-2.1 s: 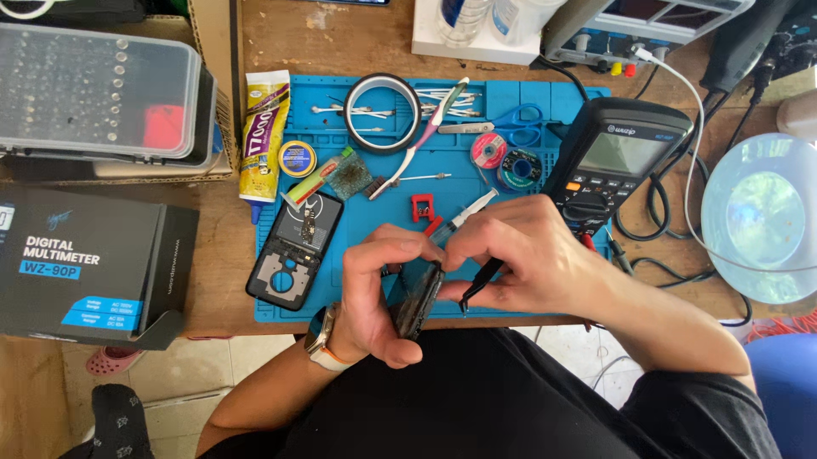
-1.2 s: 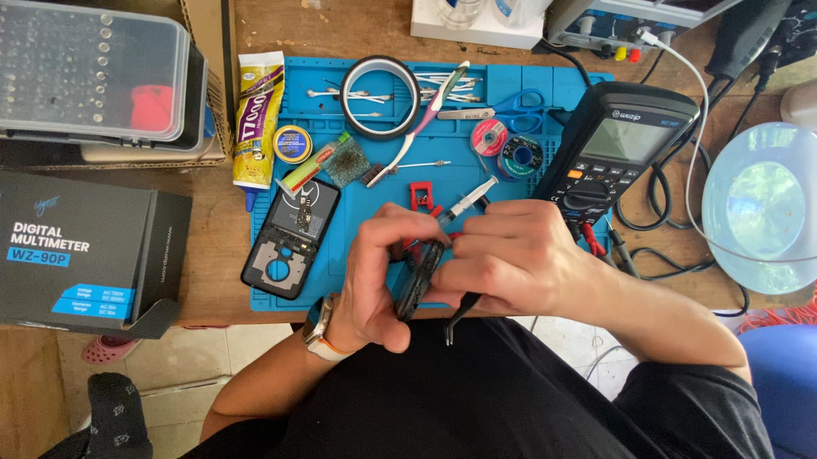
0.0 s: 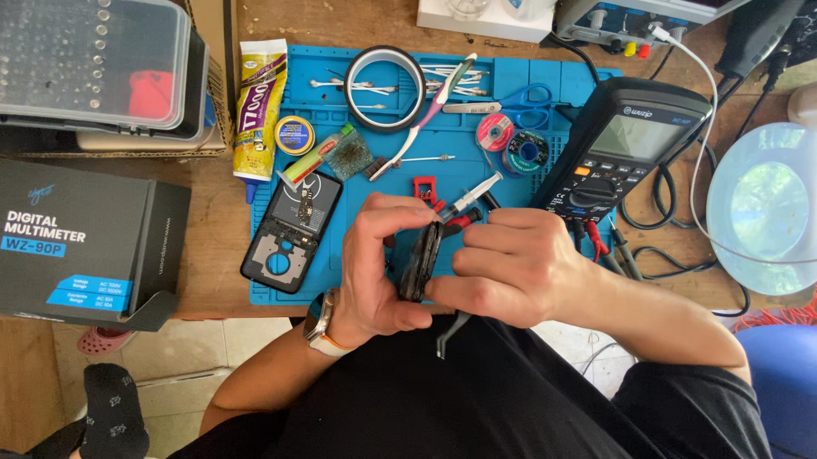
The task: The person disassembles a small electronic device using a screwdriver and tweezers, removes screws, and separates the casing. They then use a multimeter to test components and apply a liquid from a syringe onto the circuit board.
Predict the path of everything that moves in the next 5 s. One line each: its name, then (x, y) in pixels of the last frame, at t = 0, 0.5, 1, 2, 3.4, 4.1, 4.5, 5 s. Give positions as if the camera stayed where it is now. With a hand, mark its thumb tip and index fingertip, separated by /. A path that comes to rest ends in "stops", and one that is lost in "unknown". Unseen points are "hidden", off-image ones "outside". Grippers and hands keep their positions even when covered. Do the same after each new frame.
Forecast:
smartphone body with exposed circuit board: (415, 261) (427, 258) (392, 246) (306, 225) (281, 228) (232, 261) (287, 241) (305, 228)
black plastic motherboard cover with orange strip: (430, 258) (441, 252) (431, 260) (436, 235) (425, 247) (417, 238) stops
black curved tweezers: (454, 326) (454, 322) (464, 312) (480, 320) (472, 280) (458, 269) stops
left hand: (428, 345)/(427, 214) (446, 324)/(434, 212) (357, 291)/(393, 198) (237, 236)/(298, 155) (314, 214)/(303, 160) (289, 254)/(254, 151) (331, 235)/(311, 161) (339, 220)/(332, 165)
right hand: (437, 275)/(432, 285) (440, 278)/(453, 280) (443, 286)/(456, 277) (448, 260)/(458, 278) (444, 270)/(460, 270) (430, 259)/(448, 260) stops

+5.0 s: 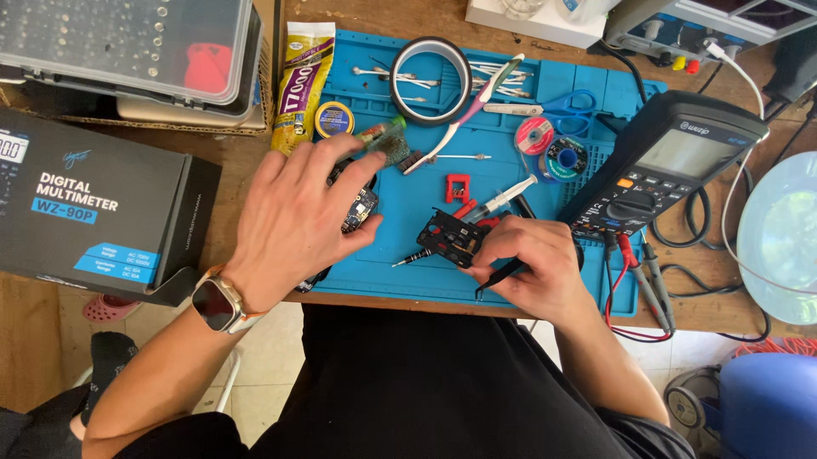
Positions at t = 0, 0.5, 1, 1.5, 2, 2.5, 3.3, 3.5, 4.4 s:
smartphone body with exposed circuit board: (347, 217) (349, 222) (311, 231) stops
black plastic motherboard cover with orange strip: (451, 240) (451, 232) (447, 233) (461, 260) (433, 245) (400, 218) (420, 234) (422, 249) (403, 244)
black curved tweezers: (503, 273) (490, 272) (499, 282) (524, 301) (497, 280) (493, 268) stops
clear syringe with green needle hub: (507, 196) (507, 196) (507, 196) (507, 196) (507, 196) (507, 196) (507, 196) (489, 218) (493, 236)
left hand: (373, 212)/(374, 156) (373, 232)/(368, 165) (404, 237)/(375, 169) (437, 273)/(478, 210) (446, 291)/(396, 204) (414, 264)/(355, 184) (437, 283)/(388, 207) (436, 307)/(398, 217) (407, 297)/(377, 207)
right hand: (463, 265)/(483, 266) (462, 254)/(474, 260) (475, 260)/(480, 265) (505, 285)/(504, 270) (476, 280)/(487, 270) (492, 245)/(502, 232) (501, 229)/(488, 204) (505, 231)/(489, 208) (506, 227)/(507, 221)

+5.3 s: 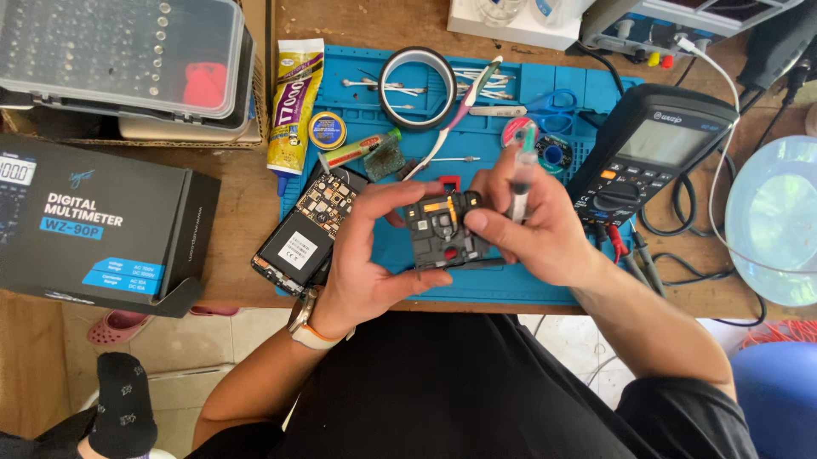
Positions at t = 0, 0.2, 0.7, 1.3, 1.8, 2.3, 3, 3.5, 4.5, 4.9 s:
black plastic motherboard cover with orange strip: (447, 229) (456, 226) (446, 221) (457, 282) (477, 312) (481, 310) (458, 207) (466, 199) (465, 206) (463, 205)
clear syringe with green needle hub: (521, 185) (536, 186) (531, 219) (531, 210) (543, 174) (540, 163) (512, 172) (524, 161) (517, 163) (510, 163)
left hand: (447, 279)/(419, 194) (452, 272)/(429, 191) (448, 273)/(412, 179) (438, 262)/(431, 231) (465, 324)/(494, 295) (470, 314)/(479, 307) (440, 221)/(431, 190) (507, 456)/(499, 457) (541, 436)/(535, 438) (521, 410)/(522, 418)
right hand: (473, 214)/(504, 207) (476, 213)/(508, 209) (520, 235)/(515, 195) (527, 234)/(540, 211) (530, 195)/(535, 180) (533, 190)/(521, 182) (480, 210)/(484, 199) (496, 202)/(499, 191) (490, 212)/(496, 200) (488, 209)/(495, 200)

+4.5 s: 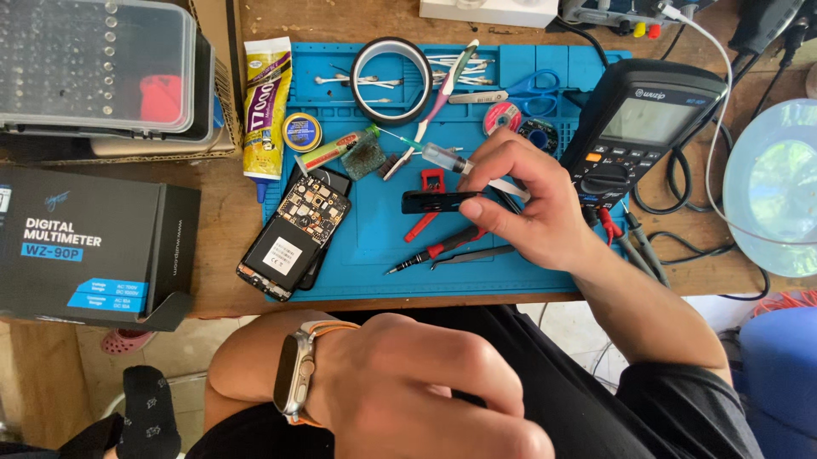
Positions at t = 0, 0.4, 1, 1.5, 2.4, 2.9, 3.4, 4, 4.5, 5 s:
black plastic motherboard cover with orange strip: (439, 201) (438, 200) (438, 203) (436, 205) (438, 205) (485, 196) (458, 199) (435, 225) (433, 221) (442, 218)
clear syringe with green needle hub: (460, 164) (459, 163) (457, 166) (458, 169) (457, 168) (523, 173) (478, 206) (495, 223) (470, 244) (507, 226)
left hand: (501, 450)/(505, 445) (486, 420)/(495, 423) (387, 356)/(435, 420) (437, 440)/outside (348, 413)/(365, 442) (420, 282)/(388, 274) (482, 256)/(437, 161) (441, 272)/(428, 176) (458, 267)/(430, 166) (460, 261)/(450, 164)
right hand: (465, 206)/(471, 193) (463, 203)/(470, 193) (463, 206)/(470, 193) (460, 208)/(467, 198) (462, 208)/(469, 198) (515, 228)/(523, 213) (489, 245)/(470, 225) (482, 254)/(499, 254) (463, 262)/(471, 267) (542, 240)/(566, 229)

